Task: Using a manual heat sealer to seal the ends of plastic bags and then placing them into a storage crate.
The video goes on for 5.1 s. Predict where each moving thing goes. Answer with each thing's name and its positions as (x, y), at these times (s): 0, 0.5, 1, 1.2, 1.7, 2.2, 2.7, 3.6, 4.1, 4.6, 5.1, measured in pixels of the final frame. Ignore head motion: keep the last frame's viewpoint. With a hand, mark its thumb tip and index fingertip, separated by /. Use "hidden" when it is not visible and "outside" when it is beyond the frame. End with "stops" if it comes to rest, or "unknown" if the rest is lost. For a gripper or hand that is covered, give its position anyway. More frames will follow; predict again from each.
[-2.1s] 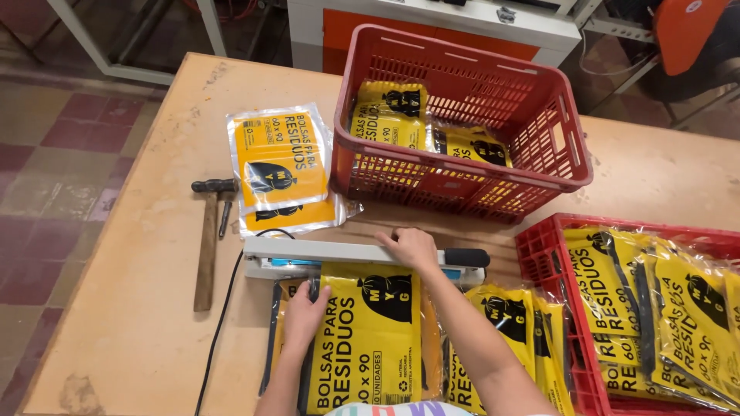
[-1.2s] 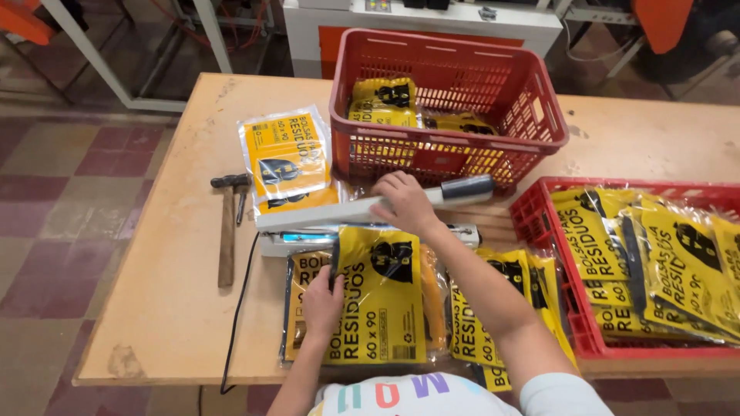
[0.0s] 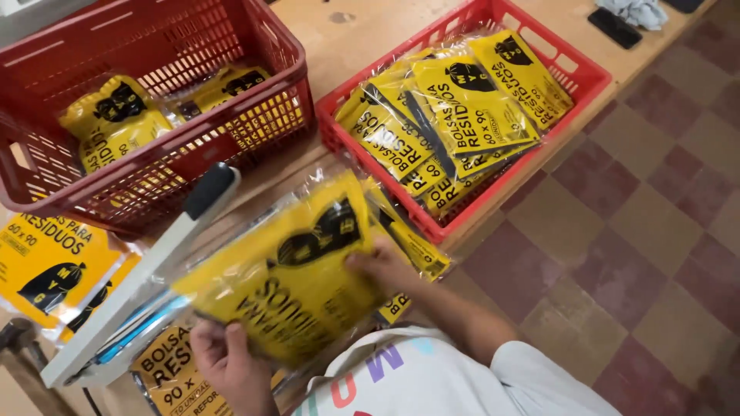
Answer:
white manual heat sealer: (145, 283) (145, 283) (145, 283) (145, 283) (145, 283) (145, 283) (145, 283) (160, 270) (175, 280) stops
yellow 60x90 trash bag pack: (289, 272) (411, 125) stops
yellow 60x90 trash bag pack: (353, 245) (353, 245) (353, 245) (352, 246) (331, 254) (247, 334) (253, 332) (251, 327) (258, 329) (255, 326) (250, 329)
left hand: (231, 322)/(229, 335) (307, 305)/(304, 298) (294, 319)/(293, 314) (281, 326)/(282, 323) (255, 348)/(257, 341) (209, 346)/(207, 337) (163, 331)/(172, 329) (152, 334)/(170, 330) (161, 331)/(177, 333) (179, 330)/(192, 332) (194, 341)/(196, 339)
right hand: (354, 255)/(347, 236) (368, 217)/(372, 204) (362, 244)/(384, 211) (366, 237)/(389, 212) (351, 240)/(357, 241) (278, 288)/(278, 264) (259, 247)/(260, 245) (157, 240)/(173, 228) (173, 260)/(210, 247) stops

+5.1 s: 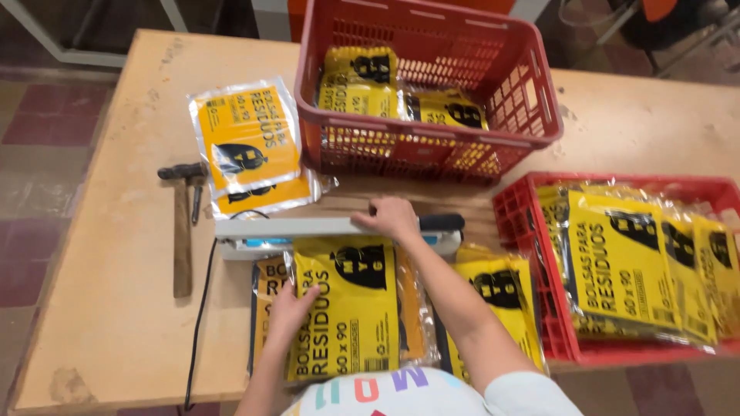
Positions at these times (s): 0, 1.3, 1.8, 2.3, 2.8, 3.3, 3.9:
yellow 60x90 trash bag pack: (345, 307) (658, 274) (664, 272) stops
yellow 60x90 trash bag pack: (491, 314) (491, 314) (491, 314) (476, 323) (509, 290) (401, 356) (344, 321)
left hand: (320, 289)/(314, 286) (376, 318)/(379, 313) (370, 322)/(374, 318) (362, 329)/(365, 324) (376, 333)/(373, 314) (340, 308)/(341, 295) (294, 262)/(292, 262)
right hand: (347, 214)/(373, 222) (634, 286)/(635, 283) (497, 270)/(517, 258) (502, 266)/(501, 260) (542, 297)/(538, 303) (482, 321)/(506, 327) (396, 245)/(403, 237)

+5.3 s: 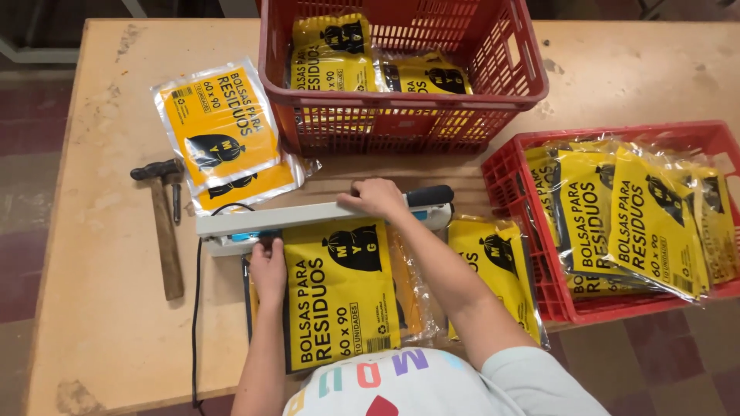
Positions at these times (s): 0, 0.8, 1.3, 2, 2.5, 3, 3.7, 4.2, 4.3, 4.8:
yellow 60x90 trash bag pack: (340, 294) (339, 296) (338, 294) (428, 260) (658, 206) stops
yellow 60x90 trash bag pack: (491, 281) (491, 281) (491, 281) (491, 281) (491, 281) (491, 281) (484, 282) (498, 265) (499, 255) (377, 289)
left hand: (281, 244)/(279, 247) (300, 260)/(278, 260) (304, 283)/(280, 275) (342, 302)/(340, 295) (365, 308)/(368, 301) (358, 313)/(361, 309) (364, 314)/(368, 312) (372, 318)/(376, 316) (377, 318)/(380, 314) (346, 291)/(341, 270)
right hand: (336, 202)/(356, 205) (335, 203)/(357, 204) (349, 197)/(355, 195) (494, 267)/(493, 258) (528, 259)/(534, 258) (482, 284)/(511, 275) (514, 321)/(528, 335) (502, 303)/(505, 310) (510, 302)/(508, 309) (427, 324)/(440, 299)

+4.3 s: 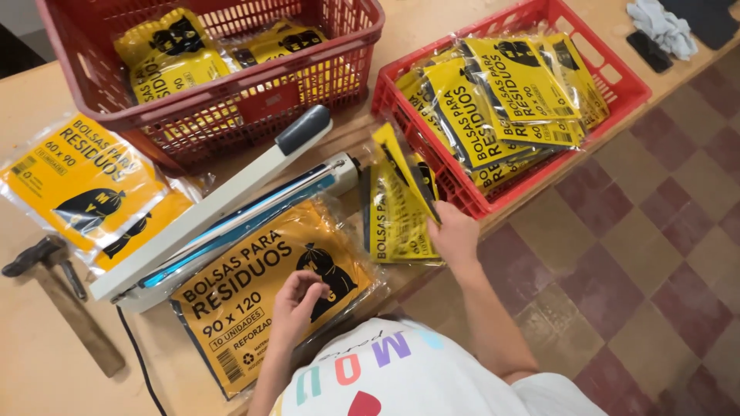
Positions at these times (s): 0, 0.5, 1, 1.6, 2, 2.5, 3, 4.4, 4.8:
yellow 60x90 trash bag pack: (405, 179) (302, 259) (289, 290) (283, 285) (284, 280) (283, 283) (286, 285) (278, 286) (279, 279)
left hand: (320, 285)/(322, 281) (274, 275)/(264, 258) (210, 271)/(211, 270) (190, 266)/(192, 262) (197, 262)/(197, 266) (192, 266)/(195, 268) (194, 271)/(195, 272) (241, 291)/(228, 296) (241, 302)/(239, 299)
right hand: (433, 216)/(434, 222) (362, 268)/(364, 240) (296, 210)/(300, 213) (287, 204)/(290, 202) (291, 198)/(298, 194) (217, 183)/(229, 177) (227, 202)/(258, 195) (240, 182)/(251, 186) (288, 238)/(279, 222)

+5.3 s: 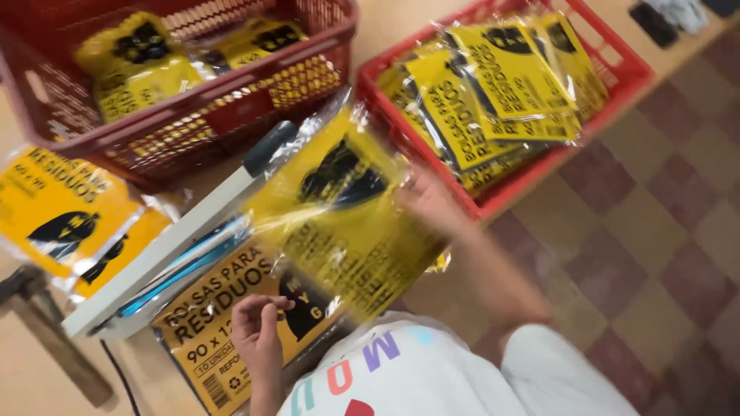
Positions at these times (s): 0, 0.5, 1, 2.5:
yellow 60x90 trash bag pack: (341, 214) (507, 59) stops
yellow 60x90 trash bag pack: (393, 209) (393, 209) (390, 215) (284, 304)
left hand: (268, 303)/(266, 302) (293, 291)/(292, 288) (297, 297)/(298, 293) (192, 295)/(193, 293)
right hand: (392, 195)/(394, 181) (419, 182)/(421, 185) (403, 225)/(419, 210) (289, 225)/(289, 221)

